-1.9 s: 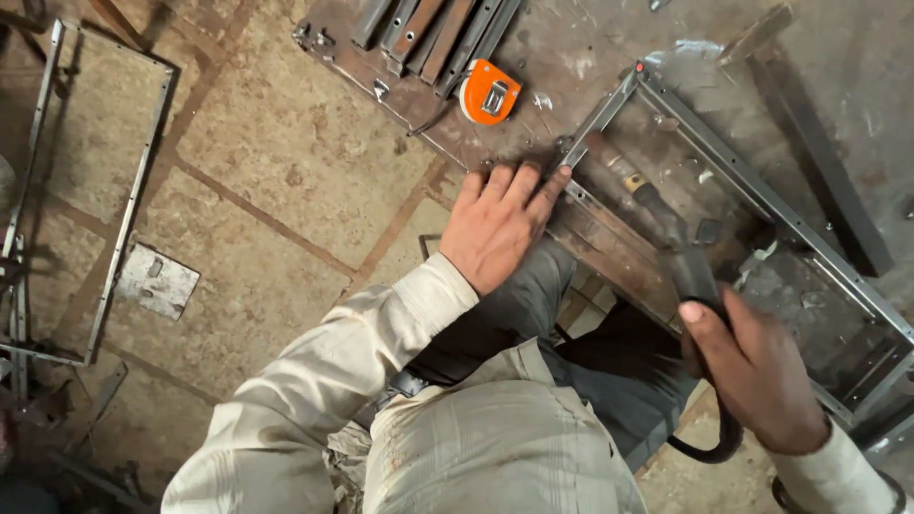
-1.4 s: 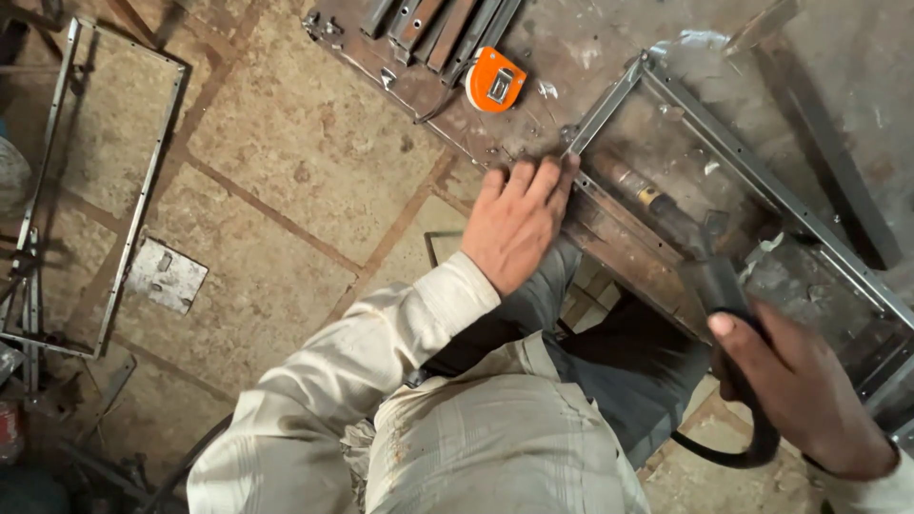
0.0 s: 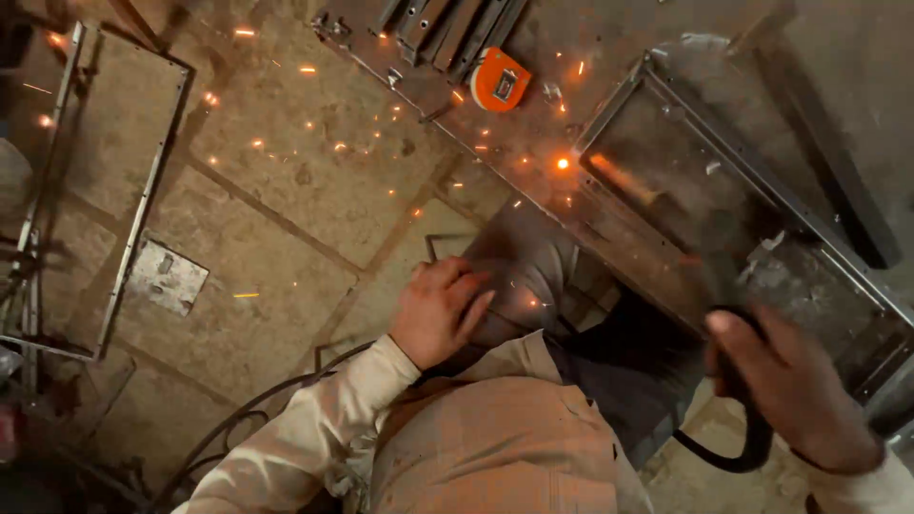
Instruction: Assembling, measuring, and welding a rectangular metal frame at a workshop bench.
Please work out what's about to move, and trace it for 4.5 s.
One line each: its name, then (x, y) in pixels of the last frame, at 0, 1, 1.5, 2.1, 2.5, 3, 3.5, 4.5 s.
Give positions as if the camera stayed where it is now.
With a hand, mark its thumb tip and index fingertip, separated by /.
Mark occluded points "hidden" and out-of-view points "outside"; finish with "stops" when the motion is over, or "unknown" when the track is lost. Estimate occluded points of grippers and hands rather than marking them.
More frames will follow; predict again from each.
black MIG welding torch: (718, 278) outside outside outside outside (701, 510) outside outside
left hand: (488, 296)/(485, 279) (761, 433)/(807, 417) (769, 436)/(808, 413) (762, 429)/(810, 400) (730, 420)/(772, 415) (738, 397)/(767, 390) (728, 423)/(777, 415) (728, 377)/(733, 360)
right hand: (721, 316)/(716, 331) outside outside outside outside outside outside outside

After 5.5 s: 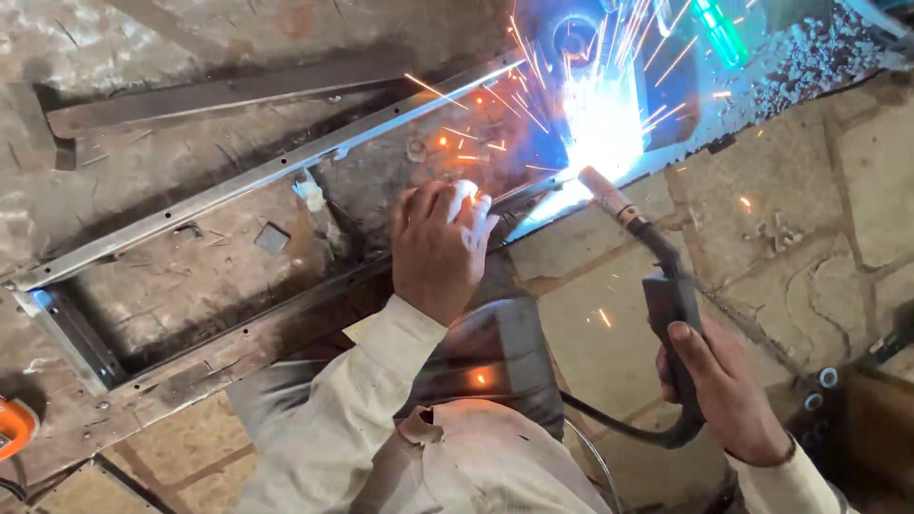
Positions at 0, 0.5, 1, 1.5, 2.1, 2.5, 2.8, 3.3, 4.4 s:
black MIG welding torch: (671, 297) (662, 294) (662, 292) (690, 296) (697, 273) (678, 199) (669, 201) (706, 211) (643, 133)
left hand: (490, 221)/(486, 198) (491, 224)/(483, 200) (486, 218)/(483, 198) (533, 146)/(525, 97) (536, 113)/(523, 59) (523, 108)/(511, 87) (515, 111)/(509, 85) (579, 140)/(558, 52) (408, 296)/(389, 257)
right hand: (681, 325)/(663, 342) (675, 318)/(650, 316) (674, 324)/(657, 333) (698, 321)/(673, 331) (704, 302)/(683, 312) (674, 227)/(670, 244) (673, 236)/(661, 244) (716, 233)/(680, 245) (653, 164)/(663, 212)

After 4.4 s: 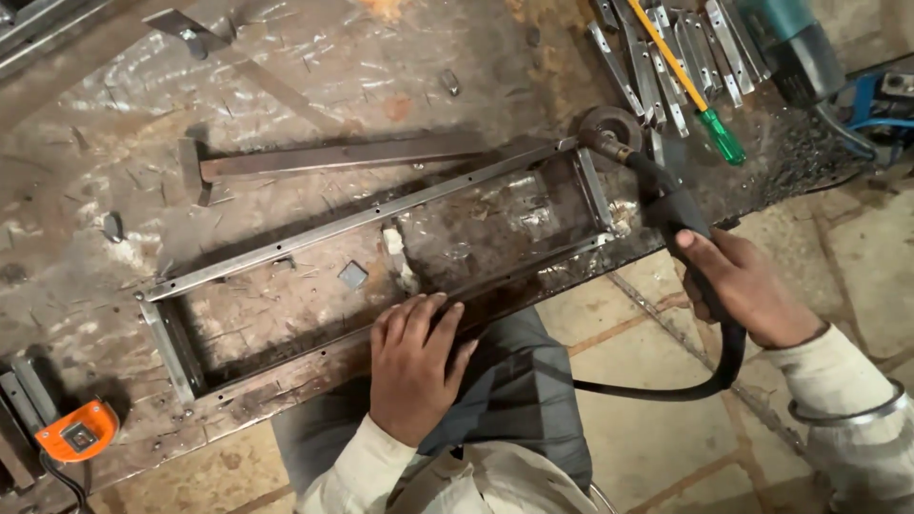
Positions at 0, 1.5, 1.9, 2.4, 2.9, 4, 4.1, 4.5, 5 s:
black MIG welding torch: (674, 210) (668, 195) (663, 192) (665, 206) (737, 352) (766, 245) (766, 250) (769, 241) (747, 342)
left hand: (471, 342)/(456, 305) (418, 345)/(399, 311) (415, 346)/(398, 312) (429, 335)/(409, 293) (434, 338)/(412, 301) outside outside outside (337, 378)/(299, 349)
right hand: (686, 235)/(694, 277) (672, 216)/(681, 248) (670, 216)/(688, 246) (673, 232)/(681, 261) (746, 364)/(709, 364) (743, 249)/(743, 269) (750, 251)/(746, 271) (751, 247)/(761, 253) (527, 278)/(542, 236)

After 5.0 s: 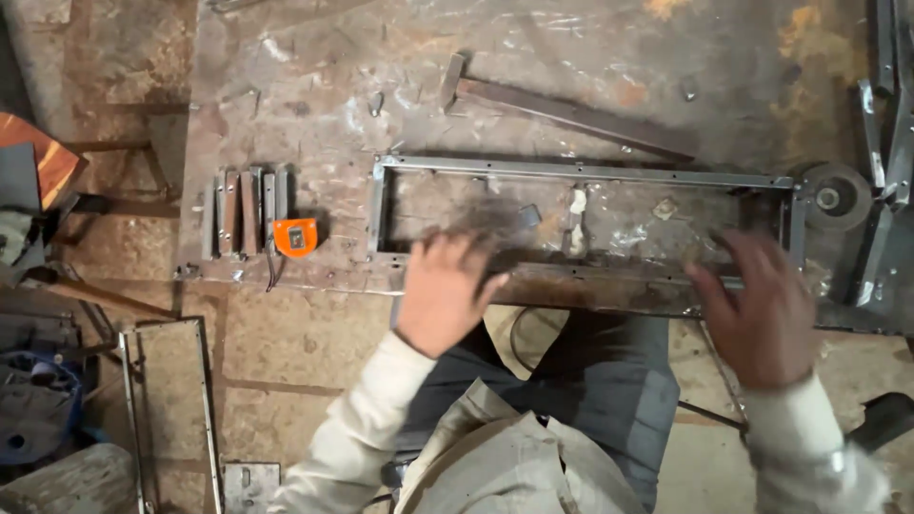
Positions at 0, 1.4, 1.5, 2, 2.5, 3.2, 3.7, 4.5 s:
short rusty metal bar with holes: hidden hidden (219, 202) (567, 223) (593, 212) (600, 188) (598, 189) (608, 193)
left hand: (505, 270)/(488, 234) (238, 220)/(230, 225) (224, 222)/(213, 228) (541, 243)/(532, 225) (552, 243)/(549, 216) (599, 237)/(578, 233) (596, 239)/(573, 232) (586, 234)/(576, 221)
right hand: (694, 265)/(724, 236) (616, 296)/(634, 265) (604, 304)/(628, 274) (581, 264)/(586, 247) (600, 209)/(600, 219) (607, 196)/(607, 203) (597, 212)/(601, 214) (611, 211)/(617, 209)

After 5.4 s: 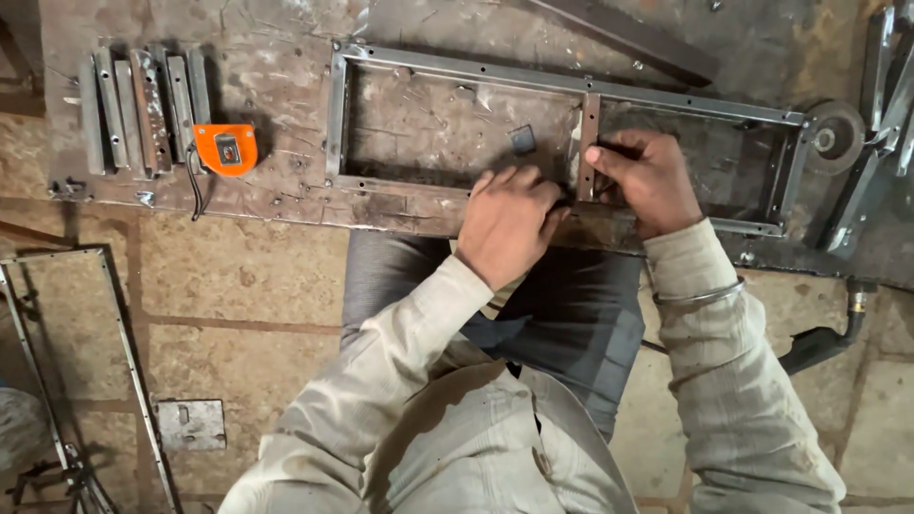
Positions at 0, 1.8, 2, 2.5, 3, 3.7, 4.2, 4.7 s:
metal-handled hammer: (621, 31) hidden (804, 170) (626, 281) (637, 276) (623, 260) (638, 254) (628, 228)
short rusty metal bar with holes: (588, 146) (585, 162) (582, 162) (572, 164) (568, 162) (573, 149) stops
left hand: (563, 210)/(554, 200) (609, 110)/(578, 122) (604, 109)/(574, 120) (596, 110)/(567, 123) (596, 109)/(557, 128) (581, 208)/(535, 198) (579, 205)/(532, 184) (583, 187)/(534, 176)

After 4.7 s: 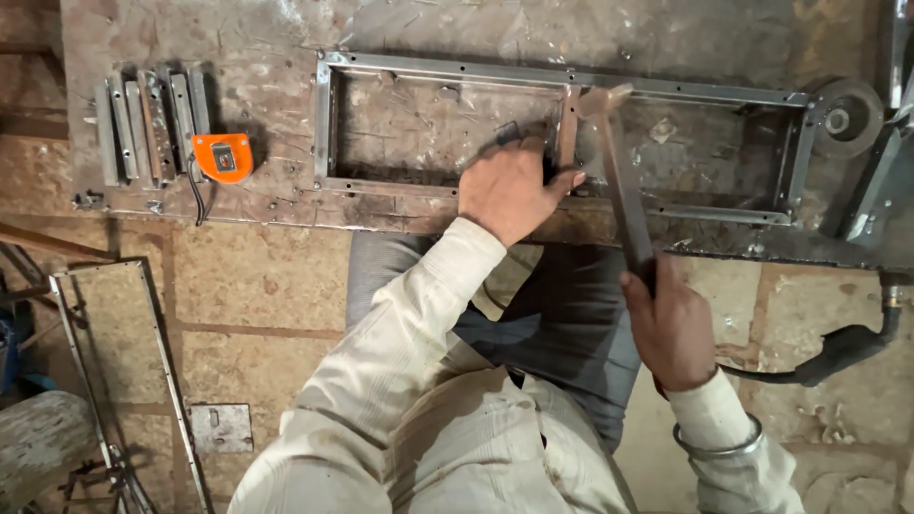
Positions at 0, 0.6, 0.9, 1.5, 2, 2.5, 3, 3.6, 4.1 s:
metal-handled hammer: (628, 214) (634, 207) (642, 296) (644, 287) (633, 294) (634, 292) (633, 286) (634, 194) (626, 187)
left hand: (582, 175)/(533, 167) (582, 170)/(537, 160) (598, 113)/(546, 131) (595, 113)/(556, 120) (594, 117)/(551, 131) (587, 124)/(539, 143) (555, 211)/(540, 189) (576, 171)/(538, 167) (572, 175)/(534, 169)
right hand: (627, 277)/(648, 261) (628, 272)/(643, 269) (652, 333)/(627, 330) (649, 325)/(627, 328) (649, 325)/(625, 328) (639, 326)/(620, 333) (638, 321)/(618, 329) (627, 266)/(646, 264) (623, 253)/(645, 250)

